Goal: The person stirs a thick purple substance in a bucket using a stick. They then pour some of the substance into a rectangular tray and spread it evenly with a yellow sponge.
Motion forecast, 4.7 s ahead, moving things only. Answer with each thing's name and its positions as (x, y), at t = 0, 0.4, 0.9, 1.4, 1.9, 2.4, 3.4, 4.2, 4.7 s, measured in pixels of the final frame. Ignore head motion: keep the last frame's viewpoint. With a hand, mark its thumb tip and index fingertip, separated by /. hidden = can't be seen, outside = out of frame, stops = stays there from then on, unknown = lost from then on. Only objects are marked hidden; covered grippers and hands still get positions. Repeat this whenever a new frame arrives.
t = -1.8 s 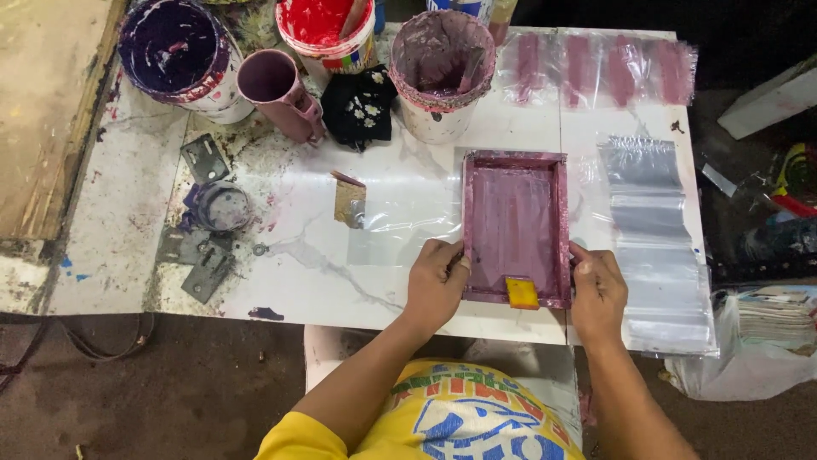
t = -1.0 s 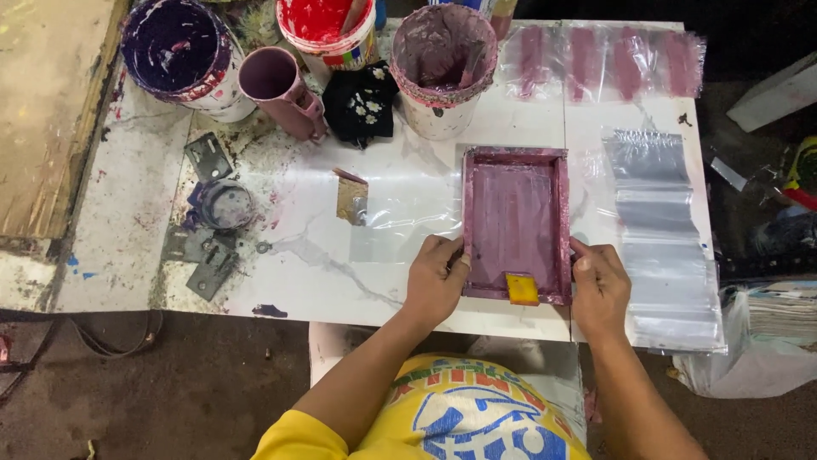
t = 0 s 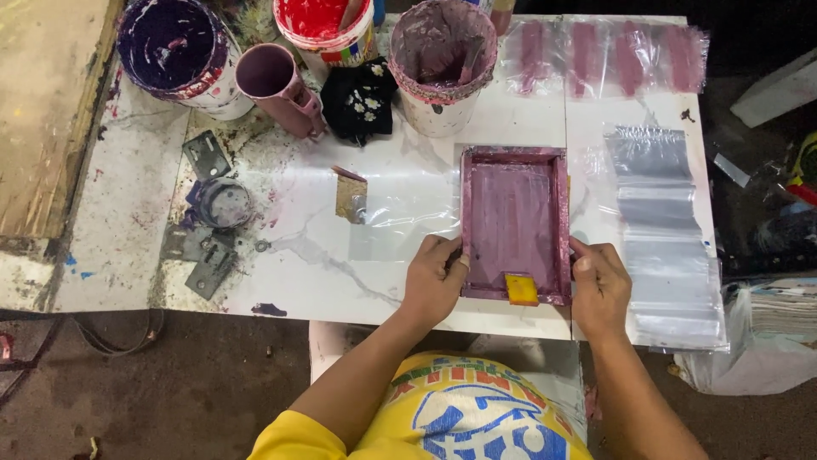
left hand: (463, 257)/(462, 242) (464, 257)/(462, 244) (463, 258)/(461, 245) (464, 261)/(462, 247) (464, 260)/(461, 246) (463, 259)/(460, 245) (461, 260)/(460, 246) (447, 273)/(456, 263) (448, 274)/(456, 264)
right hand: (587, 255)/(572, 239) (587, 254)/(571, 238) (587, 256)/(570, 239) (589, 258)/(571, 243) (587, 256)/(570, 243) (587, 254)/(569, 242) (565, 256)/(567, 243) stops

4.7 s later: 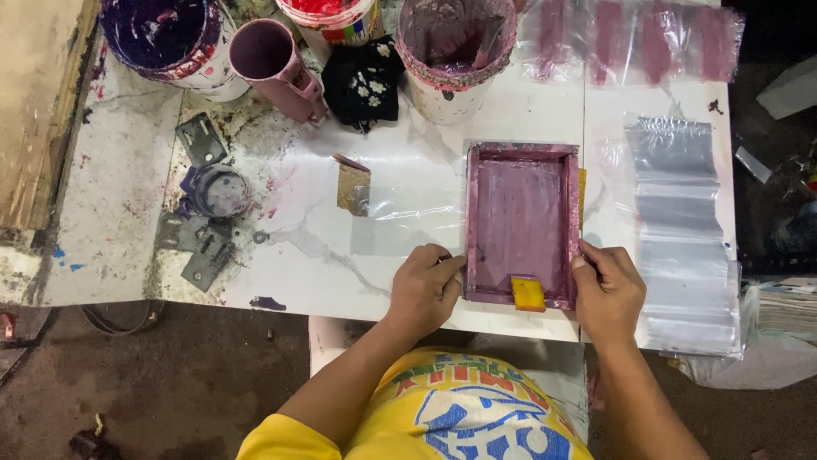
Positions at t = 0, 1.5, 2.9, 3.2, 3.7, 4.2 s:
left hand: (454, 272)/(463, 262) (483, 281)/(479, 252) (489, 283)/(480, 251) (487, 277)/(481, 251) (435, 254)/(437, 230) (464, 272)/(473, 242)

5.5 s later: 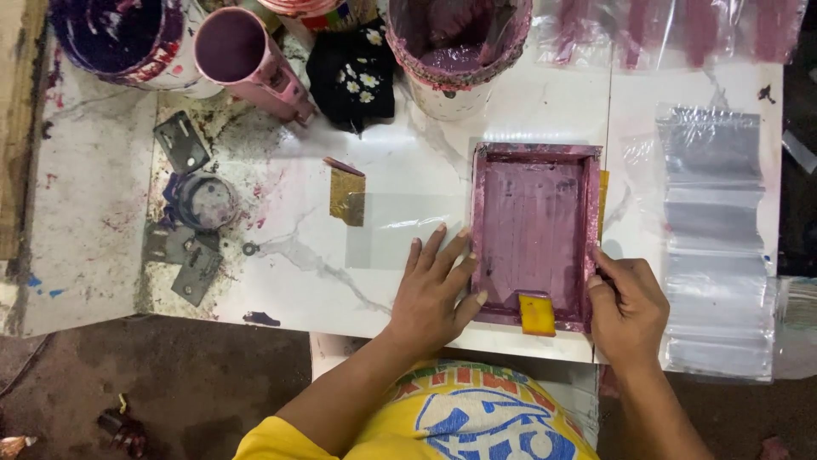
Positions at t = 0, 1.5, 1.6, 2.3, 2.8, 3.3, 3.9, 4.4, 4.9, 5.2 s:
purple-coated stirring stick: (495, 36) (495, 36) (495, 36) (495, 36) (495, 36) (509, 40) (592, 27) (583, 33) (571, 53) (570, 46)
left hand: (482, 295)/(481, 257) (511, 316)/(485, 253) (513, 322)/(485, 252) (507, 325)/(486, 252) (510, 329)/(486, 250) (507, 328)/(489, 253) (517, 328)/(497, 244) (517, 326)/(497, 244) (517, 327)/(498, 245) (508, 333)/(490, 259)
right hand: (598, 279)/(597, 250) (594, 261)/(593, 249) (602, 264)/(595, 250) (594, 257)/(587, 246) (494, 60)/outside outside/(539, 0) (692, 68)/(706, 68) (679, 81)/(682, 80) (672, 84)/(671, 87) (655, 94)/(662, 95)

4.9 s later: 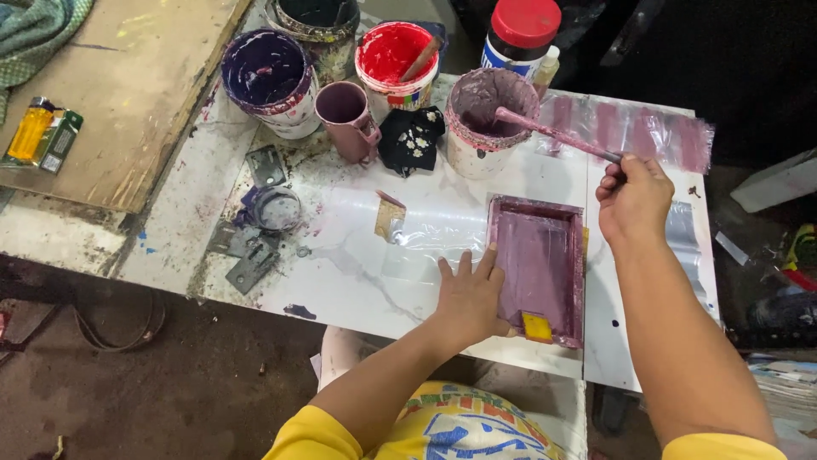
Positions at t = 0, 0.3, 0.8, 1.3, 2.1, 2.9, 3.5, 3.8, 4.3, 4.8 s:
purple-coated stirring stick: (562, 137) (560, 134) (560, 131) (568, 141) (597, 260) (601, 254) (609, 251) (619, 253) (580, 143) (519, 127)
right hand: (625, 161)/(625, 162) (616, 169)/(620, 169) (611, 169)/(613, 171) (618, 178)/(620, 181) (659, 285)/(658, 283) (671, 272)/(662, 271) (681, 277)/(678, 276) (671, 290)/(674, 289) (657, 172)/(664, 174) (534, 112)/(537, 126)

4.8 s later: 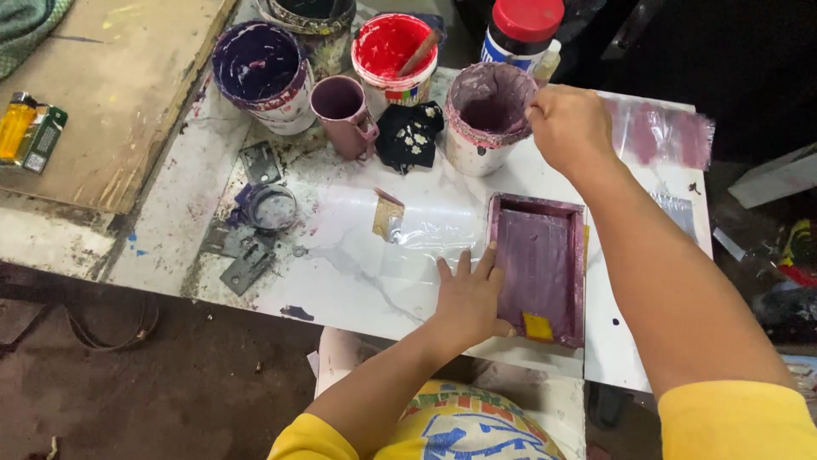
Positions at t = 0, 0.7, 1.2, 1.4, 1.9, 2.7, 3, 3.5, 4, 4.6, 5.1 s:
yellow squeegee: (537, 327) (533, 323) (538, 305) (530, 301) (533, 318) (524, 305) (544, 324) (550, 269) (534, 311) (536, 230) (532, 288)
right hand: (537, 108)/(540, 122) (538, 333)/(546, 329) (537, 305)/(547, 302) (535, 301)/(545, 306) (542, 323)/(544, 325) (533, 305)/(542, 312) (553, 318)/(551, 323) (554, 272)/(560, 268) (547, 308)/(547, 315) (540, 231)/(542, 233) (543, 296)/(537, 293)

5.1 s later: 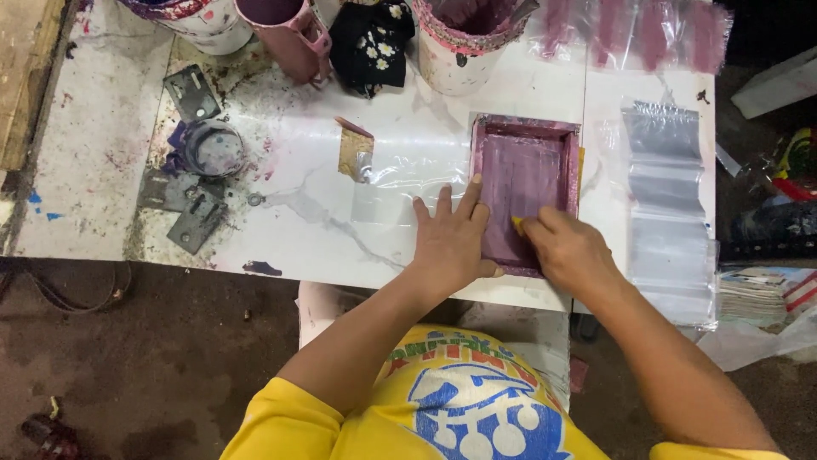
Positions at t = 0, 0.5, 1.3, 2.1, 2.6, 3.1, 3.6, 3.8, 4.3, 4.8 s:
yellow squeegee: (521, 225) (543, 190) (517, 237) (529, 159) (521, 244) (521, 159) (521, 249) (539, 198) (524, 178) (531, 213)
right hand: (533, 233)/(526, 229) (547, 193)/(555, 189) (529, 242)/(533, 244) (530, 163)/(532, 158) (536, 252)/(527, 248) (522, 161)/(523, 161) (535, 254)/(529, 254) (541, 205)/(543, 198) (526, 180)/(524, 179) (535, 219)/(535, 216)

